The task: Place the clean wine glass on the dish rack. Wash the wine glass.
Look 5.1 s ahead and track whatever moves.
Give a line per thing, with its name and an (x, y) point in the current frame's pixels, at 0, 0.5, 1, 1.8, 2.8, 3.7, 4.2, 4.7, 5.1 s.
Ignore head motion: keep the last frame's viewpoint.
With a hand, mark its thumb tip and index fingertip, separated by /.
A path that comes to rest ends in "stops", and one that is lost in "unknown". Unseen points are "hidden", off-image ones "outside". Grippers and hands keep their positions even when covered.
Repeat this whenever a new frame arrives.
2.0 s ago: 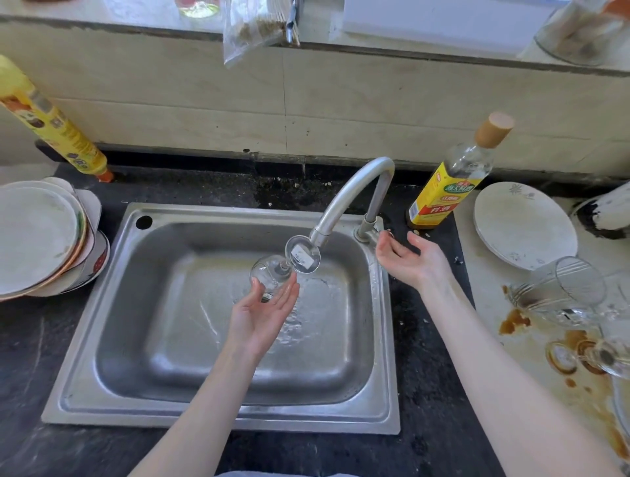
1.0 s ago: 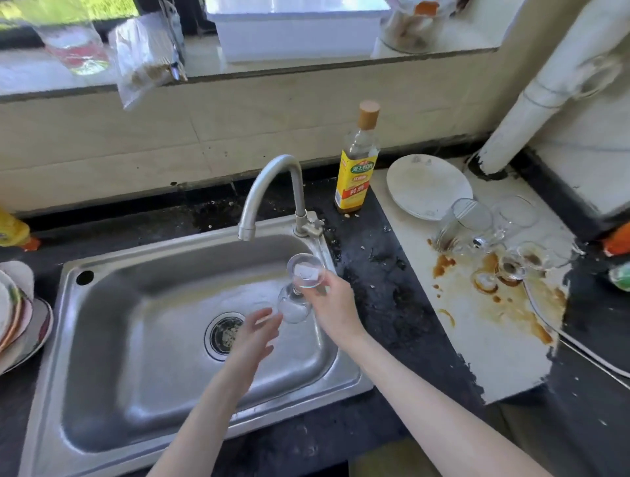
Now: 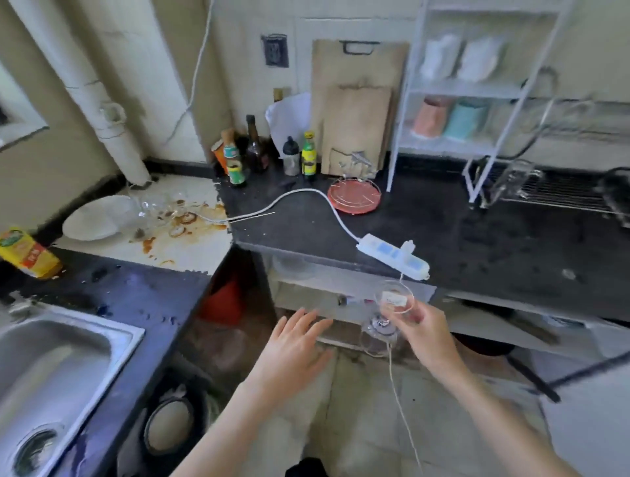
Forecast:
small clear wine glass: (385, 321) outside outside outside outside hidden hidden hidden hidden
left hand: (338, 346)/(332, 314) (560, 313)/(554, 289) (626, 210)/outside (597, 153)/(580, 142) (622, 144)/(622, 115) (461, 367)/(418, 346) (251, 342)/(213, 330) (156, 281)/(132, 270) (162, 238)/(147, 230)
right hand: (378, 310)/(380, 304) outside/(628, 303) outside outside outside (480, 341)/(440, 316) (274, 287)/(256, 266) (189, 234)/(187, 221) (191, 209)/(187, 205)

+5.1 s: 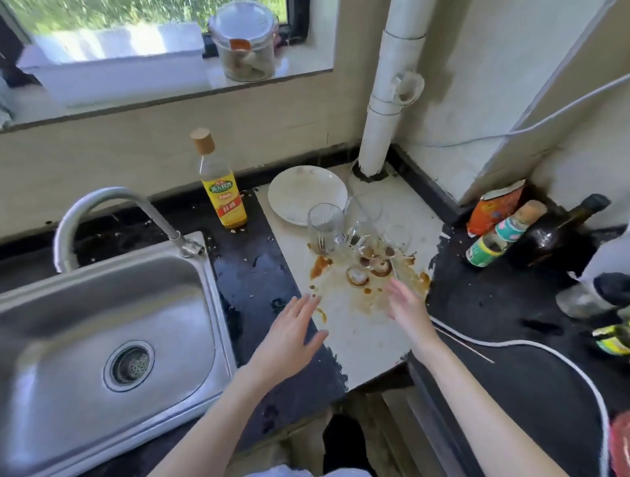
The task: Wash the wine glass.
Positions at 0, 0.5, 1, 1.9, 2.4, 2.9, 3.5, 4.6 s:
small clear wine glass: (363, 258) (359, 270) (263, 278) (143, 346) (147, 332) (150, 338) (170, 347) (159, 339)
metal faucet handle: (193, 249) (193, 249) (193, 249) (189, 249) (186, 253) (180, 251) (170, 255) (170, 255)
left hand: (326, 325)/(320, 289) (375, 267)/(354, 247) (270, 278)/(246, 260) (119, 325)/(114, 319) (135, 315)/(119, 307) (132, 310)/(124, 314) (130, 320)/(149, 341) (124, 328)/(121, 317)
right hand: (388, 296)/(386, 277) (376, 277)/(373, 257) (289, 288)/(268, 275) (178, 255)/(180, 239) (178, 265)/(177, 247) (173, 276)/(174, 252) (143, 330)/(149, 343) (127, 326)/(126, 336)

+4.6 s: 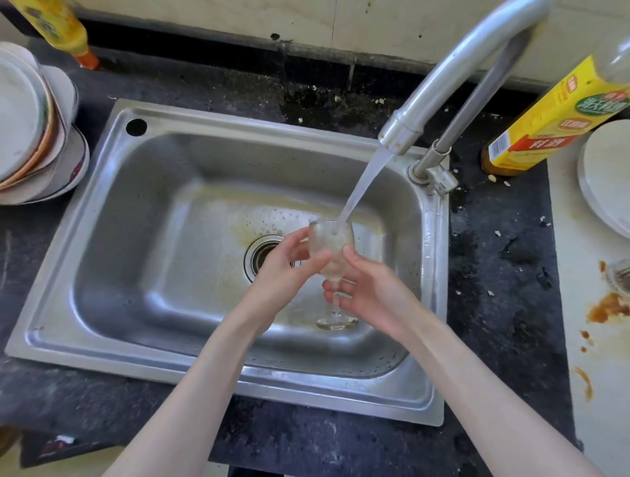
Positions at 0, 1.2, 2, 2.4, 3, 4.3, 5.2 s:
small clear wine glass: (333, 268) (336, 265) (342, 263) (343, 263) (328, 257) (307, 252) (300, 240)
left hand: (333, 251)/(327, 228) (351, 226)/(335, 222) (350, 210)/(347, 208) (357, 222)/(347, 209) (295, 201)/(315, 218) (292, 233)/(299, 251) (271, 214)/(275, 232)
right hand: (335, 248)/(321, 256) (352, 218)/(307, 249) (352, 214)/(334, 267) (348, 216)/(333, 271) (324, 220)/(298, 243) (335, 210)/(334, 239) (350, 235)/(343, 249)

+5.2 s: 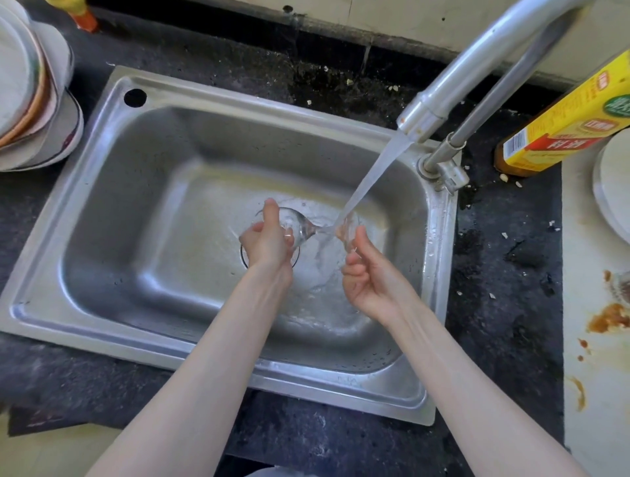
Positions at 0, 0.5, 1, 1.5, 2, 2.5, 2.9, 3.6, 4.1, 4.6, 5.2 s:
small clear wine glass: (301, 229) (315, 226) (329, 221) (345, 215) (355, 215) (364, 216) (351, 231) (355, 232) (351, 234) (342, 231) (351, 241)
left hand: (272, 200)/(275, 219) (329, 208)/(289, 175) (351, 209)/(311, 164) (332, 215)/(324, 184) (344, 242)/(368, 228) (357, 239)/(368, 228) (353, 252)/(359, 247) (352, 244)/(361, 242) (349, 252)/(353, 244) (356, 246)/(364, 243) (331, 258)/(344, 257)
right hand: (353, 227)/(345, 241) (336, 261)/(336, 257) (329, 242)/(342, 260) (359, 201)/(337, 202) (369, 195)/(347, 199) (378, 192)/(357, 198) (351, 187)/(336, 230) (362, 185)/(333, 221) (352, 191)/(336, 233) (351, 205)/(341, 220) (358, 192)/(320, 239)

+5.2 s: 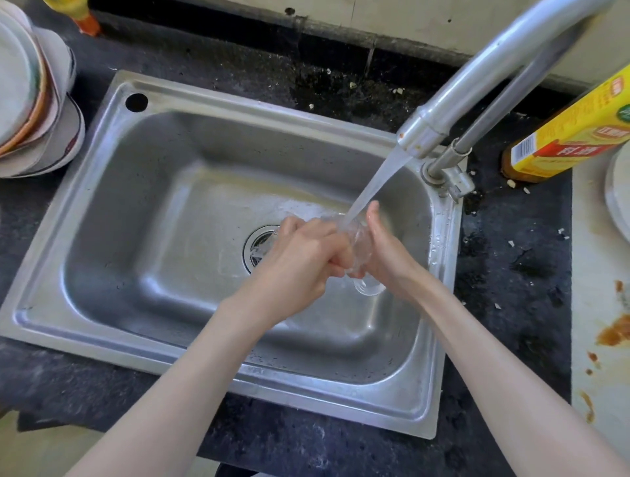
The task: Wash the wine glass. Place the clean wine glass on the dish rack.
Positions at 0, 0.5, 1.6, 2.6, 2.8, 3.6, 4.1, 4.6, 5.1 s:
small clear wine glass: (352, 249) (344, 244) (341, 247) (353, 241) (362, 230) (401, 176) (350, 225) (380, 242) (441, 321)
metal faucet handle: (459, 182) (459, 182) (459, 182) (459, 182) (459, 182) (469, 174) (463, 179) stops
left hand: (331, 267)/(344, 266) (348, 259)/(355, 251) (337, 256)/(351, 257) (372, 266)/(362, 208) (381, 258)/(363, 197) (414, 211)/(408, 136) (366, 228)/(333, 201) (341, 278)/(322, 229) (288, 352)/(296, 282)
right hand: (359, 200)/(322, 245) (346, 196)/(317, 240) (338, 246)/(325, 230) (383, 204)/(359, 210) (444, 200)/(435, 196) (506, 169)/(480, 167) (372, 227)/(352, 243) (392, 212)/(385, 208) (422, 313)/(415, 307)

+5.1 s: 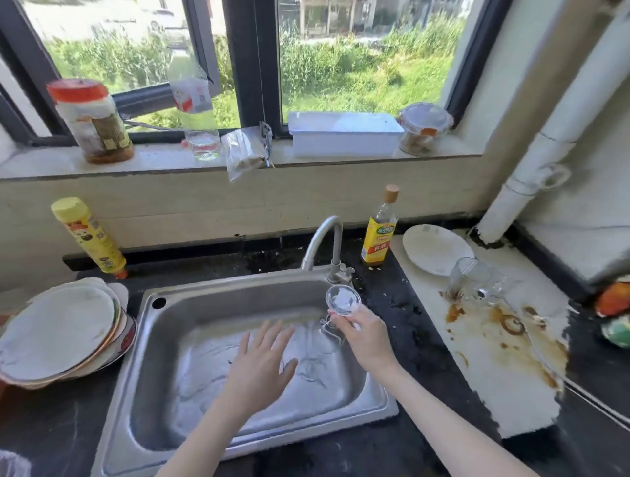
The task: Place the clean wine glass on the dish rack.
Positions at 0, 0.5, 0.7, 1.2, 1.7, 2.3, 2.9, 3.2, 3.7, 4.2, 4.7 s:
small clear wine glass: (338, 315) outside outside hidden hidden hidden hidden hidden hidden hidden hidden
left hand: (294, 357)/(287, 340) outside outside unknown
right hand: (332, 317)/(334, 321) outside outside unknown

